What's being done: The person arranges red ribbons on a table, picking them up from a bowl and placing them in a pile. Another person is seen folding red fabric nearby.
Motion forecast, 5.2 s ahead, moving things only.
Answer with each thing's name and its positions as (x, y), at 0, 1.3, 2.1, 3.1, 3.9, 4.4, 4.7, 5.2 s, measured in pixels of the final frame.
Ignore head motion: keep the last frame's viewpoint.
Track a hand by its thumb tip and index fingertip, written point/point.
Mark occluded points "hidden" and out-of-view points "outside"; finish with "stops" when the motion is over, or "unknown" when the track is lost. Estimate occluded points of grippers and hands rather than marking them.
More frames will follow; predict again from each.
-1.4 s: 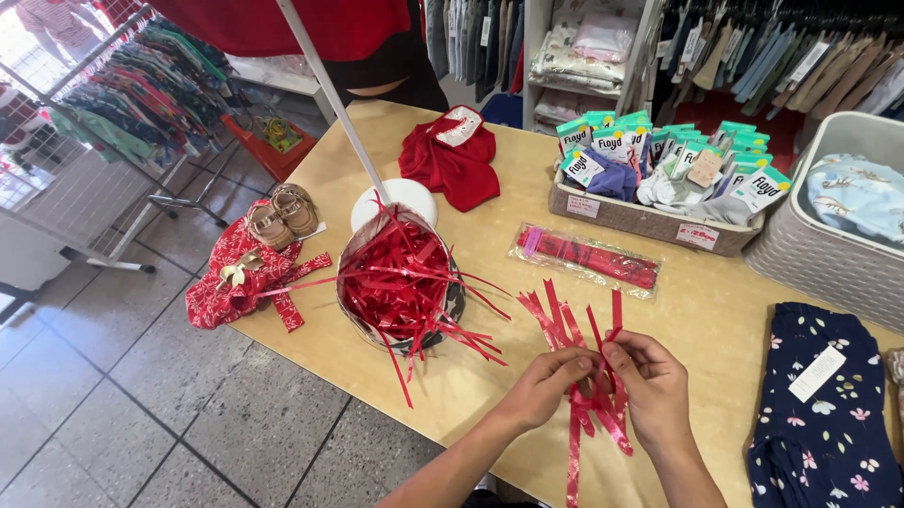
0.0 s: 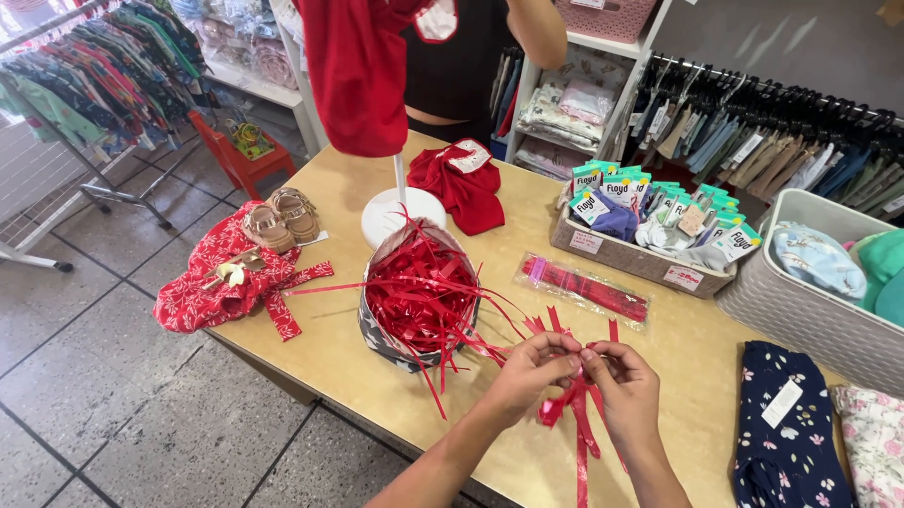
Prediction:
red pull-bow ribbon: (565, 395) (555, 419) (572, 361) (560, 323) (517, 333) (457, 324) (433, 316) (426, 289)
left hand: (577, 361)/(576, 352) (571, 351)/(577, 348) (573, 353)/(574, 353) (464, 281)/(468, 287) (404, 272)/(407, 281) (345, 271)/(346, 275) (321, 262)/(323, 265) (358, 246)/(361, 251)
right hand: (586, 357)/(590, 349) (575, 367)/(569, 378) (573, 369)/(569, 370) (697, 371)/(696, 376) (649, 375)/(653, 387) (590, 366)/(599, 380) (560, 361)/(570, 376) (515, 330)/(521, 336)

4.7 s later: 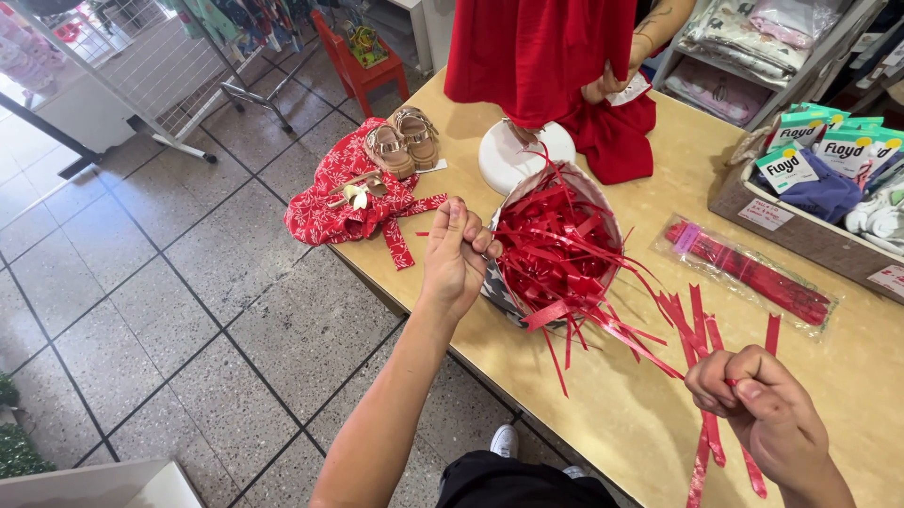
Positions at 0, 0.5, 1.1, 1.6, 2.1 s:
red pull-bow ribbon: (581, 292) (572, 255) (568, 226) (570, 221) (575, 221)
left hand: (459, 206)/(460, 210) (508, 197)/(509, 202) (545, 224)/(544, 202) (535, 211)/(552, 204) (541, 206)/(553, 200)
right hand: (740, 381)/(747, 400) (666, 318)/(672, 326) (621, 281)/(639, 278) (614, 250)/(611, 244) (627, 235)/(630, 233)

